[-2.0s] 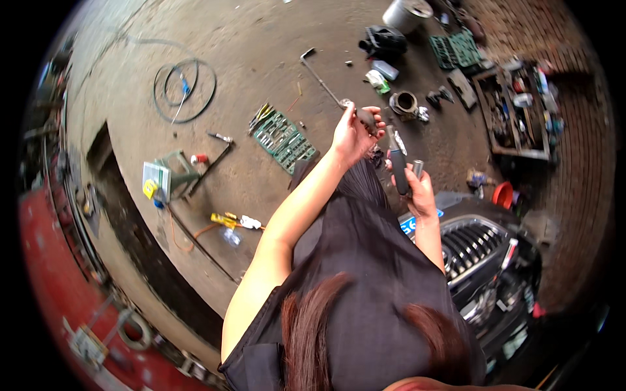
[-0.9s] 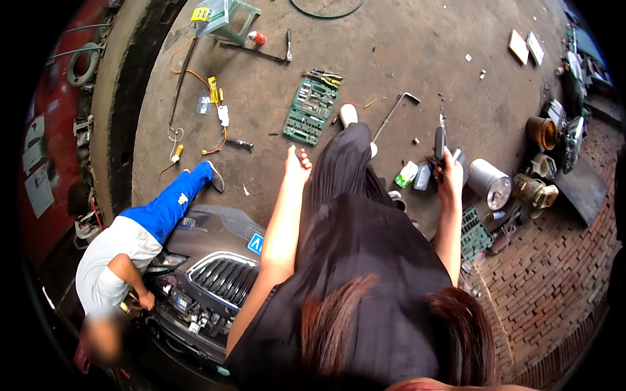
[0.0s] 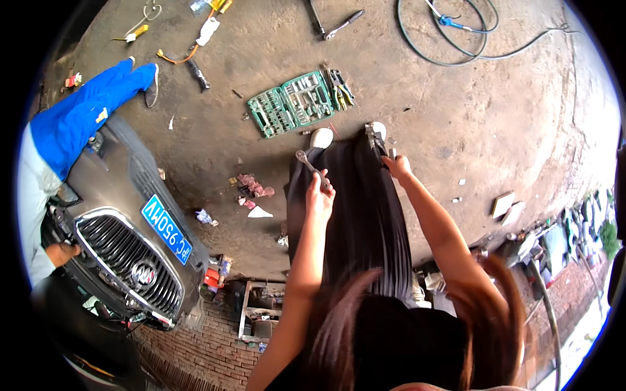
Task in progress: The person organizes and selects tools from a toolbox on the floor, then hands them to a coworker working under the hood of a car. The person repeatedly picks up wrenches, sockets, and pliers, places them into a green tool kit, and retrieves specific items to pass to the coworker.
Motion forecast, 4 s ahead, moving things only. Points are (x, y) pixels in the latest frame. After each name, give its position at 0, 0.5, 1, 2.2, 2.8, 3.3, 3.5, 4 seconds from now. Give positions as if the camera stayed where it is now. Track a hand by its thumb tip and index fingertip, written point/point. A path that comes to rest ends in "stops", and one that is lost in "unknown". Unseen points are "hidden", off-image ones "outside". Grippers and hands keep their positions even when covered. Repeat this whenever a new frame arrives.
ratchet wrench with dark handle: (313, 170) (343, 143) (340, 141) (318, 145) (321, 143) (330, 137) stops
long pliers with black handles: (377, 144) (361, 87) (353, 93) stops
large deep chrome socket: (392, 153) (380, 98) (363, 118) (316, 113) (322, 107) (370, 98) (357, 97) (330, 124)
left hand: (314, 174)/(325, 171) (348, 147)/(355, 143) (346, 143)/(353, 141) (319, 145)/(328, 142) (322, 143)/(330, 140) (332, 138)/(339, 139) (336, 137)/(343, 140) (327, 140)/(335, 136)
right hand: (381, 156)/(388, 167) (370, 101)/(374, 105) (355, 122)/(356, 124) (316, 118)/(316, 118) (321, 111)/(320, 113) (361, 99)/(362, 102) (350, 105)/(351, 102) (331, 126)/(330, 121)

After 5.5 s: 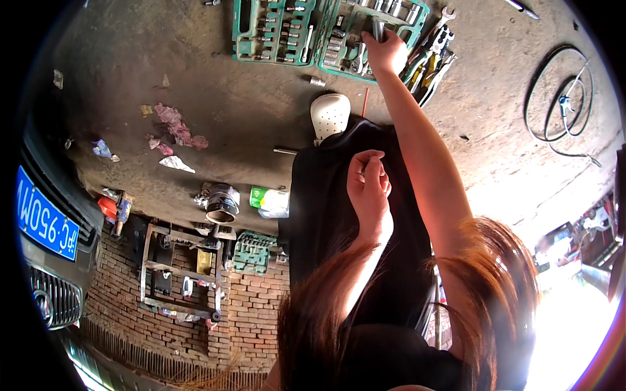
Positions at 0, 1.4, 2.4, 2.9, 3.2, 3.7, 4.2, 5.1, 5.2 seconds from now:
large deep chrome socket: (379, 29) (378, 120) (454, 72) stops
small chrome bit socket: hidden hidden hidden hidden hidden hidden (329, 96) (360, 131) (358, 132)
left hand: (377, 158)/(381, 156) (334, 150)/(349, 123) (396, 158)/(401, 152) (383, 155)/(386, 152) (386, 155)/(390, 152) (375, 150)/(378, 147) (339, 143)/(324, 132) (356, 142)/(349, 130) (357, 142)/(351, 130)
right hand: (362, 35)/(376, 42) (365, 131)/(358, 117) (441, 74)/(460, 70) (340, 26)/(346, 14) (340, 26)/(344, 20) (311, 36)/(299, 12) (339, 97)/(331, 85) (372, 137)/(368, 119) (370, 139)/(367, 122)

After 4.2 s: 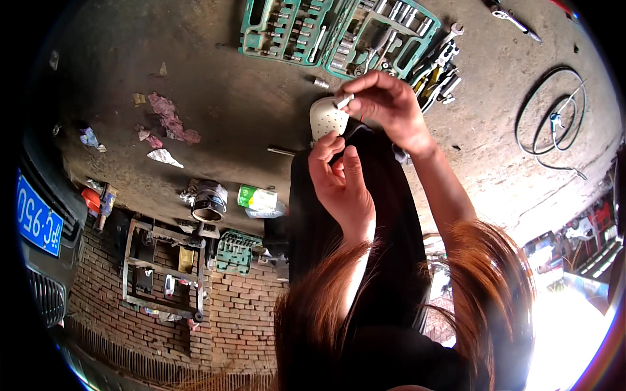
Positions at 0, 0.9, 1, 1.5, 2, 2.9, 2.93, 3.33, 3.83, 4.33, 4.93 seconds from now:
small chrome bit socket: (343, 101) (372, 138) (369, 139) (385, 78) (362, 29) (356, 41) (355, 41) (361, 47) (366, 63) (362, 42) (378, 38)
left hand: (350, 149)/(335, 137) (367, 149)/(362, 137) (368, 149)/(363, 137) (370, 151)/(359, 140) (375, 157)/(370, 143) (380, 155)/(377, 144) (380, 155)/(378, 144) (375, 153)/(374, 143) (375, 153)/(373, 143) (380, 152)/(378, 142) (384, 152)/(383, 142)
right hand: (354, 103)/(346, 90) (382, 145)/(380, 127) (380, 147)/(377, 130) (372, 77)/(374, 68) (360, 30)/(364, 23) (351, 41)/(359, 36) (351, 41)/(358, 36) (358, 49)/(364, 44) (358, 65)/(366, 57) (359, 43)/(364, 38) (373, 33)/(379, 25)

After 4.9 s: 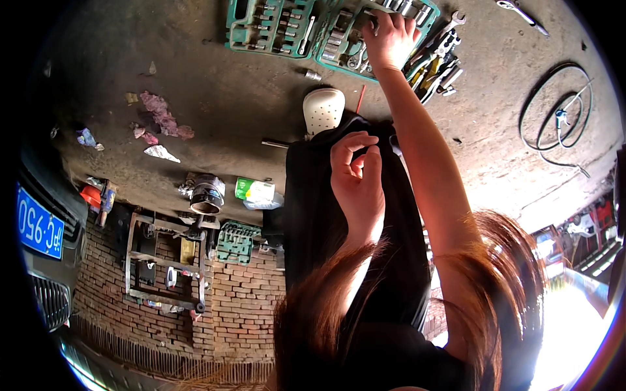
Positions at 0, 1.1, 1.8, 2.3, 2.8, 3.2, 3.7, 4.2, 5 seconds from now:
small chrome bit socket: (373, 26) (366, 16) (354, 19) (345, 21) (348, 33) hidden hidden hidden hidden
short chrome socket: (312, 75) (312, 75) (312, 75) (312, 75) (312, 75) (324, 86) (339, 99) (420, 188) (417, 266)
left hand: (375, 151)/(373, 140) (370, 151)/(364, 140) (371, 151)/(365, 139) (373, 150)/(368, 140) (373, 151)/(368, 140) (368, 151)/(364, 139) (359, 151)/(355, 143) outside/(416, 382) unknown
right hand: (367, 22)/(374, 13) (365, 19)/(370, 6) (354, 41)/(357, 29) (343, 24)/(349, 18) (342, 35)/(350, 30) (315, 79)/(313, 74) (329, 99)/(331, 89) (426, 191)/(420, 178) (420, 264)/(415, 251)

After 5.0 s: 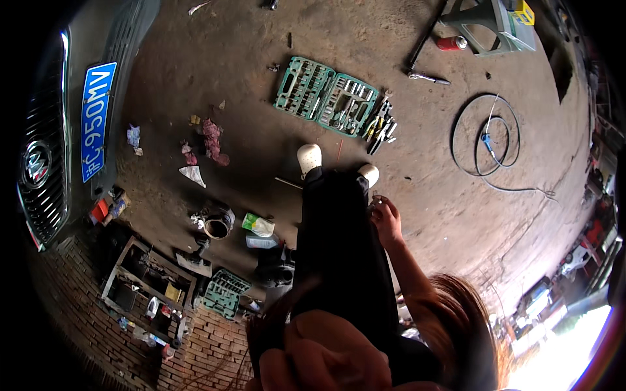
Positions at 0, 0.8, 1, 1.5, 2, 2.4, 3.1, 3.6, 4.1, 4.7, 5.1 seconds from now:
short chrome socket: (376, 202) (356, 193) (369, 194) (396, 186) (422, 176) (329, 142) (163, 42) (288, 33) (289, 5) outside outside
slim dark metal socket: (290, 40) (290, 40) (290, 40) (290, 40) (290, 40) (290, 40) (290, 40) (290, 40) (296, 52) hidden hidden
right hand: (378, 204)/(373, 198) (363, 193)/(359, 187) (373, 194)/(370, 187) (388, 183)/(385, 181) (392, 187)/(398, 175) (314, 159)/(326, 148) (175, 55)/(184, 52) (283, 49)/(292, 51) (294, 54)/(302, 54) outside outside

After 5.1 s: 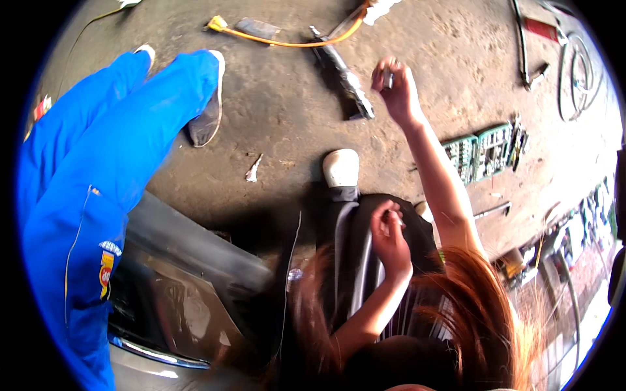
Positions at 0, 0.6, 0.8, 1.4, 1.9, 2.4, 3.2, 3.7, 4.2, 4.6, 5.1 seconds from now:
slim dark metal socket: hidden (437, 173) (463, 155) hidden hidden hidden hidden hidden hidden hidden hidden
dark deep socket: hidden hidden hidden hidden hidden hidden (345, 372) outside hidden hidden hidden
left hand: (394, 213)/(390, 203) (425, 226)/(425, 220) (437, 227)/(437, 221) (426, 225)/(427, 222) (398, 299)/(397, 296) (401, 336)/(404, 331) (347, 379)/(346, 374) outside outside outside outside
right hand: (394, 65)/(381, 70) (440, 165)/(439, 166) (457, 153)/(460, 152) (452, 195)/(466, 190) (432, 311)/(437, 308) (485, 283)/(484, 279) (523, 269)/(527, 271) (402, 387)/(402, 377) outside outside outside

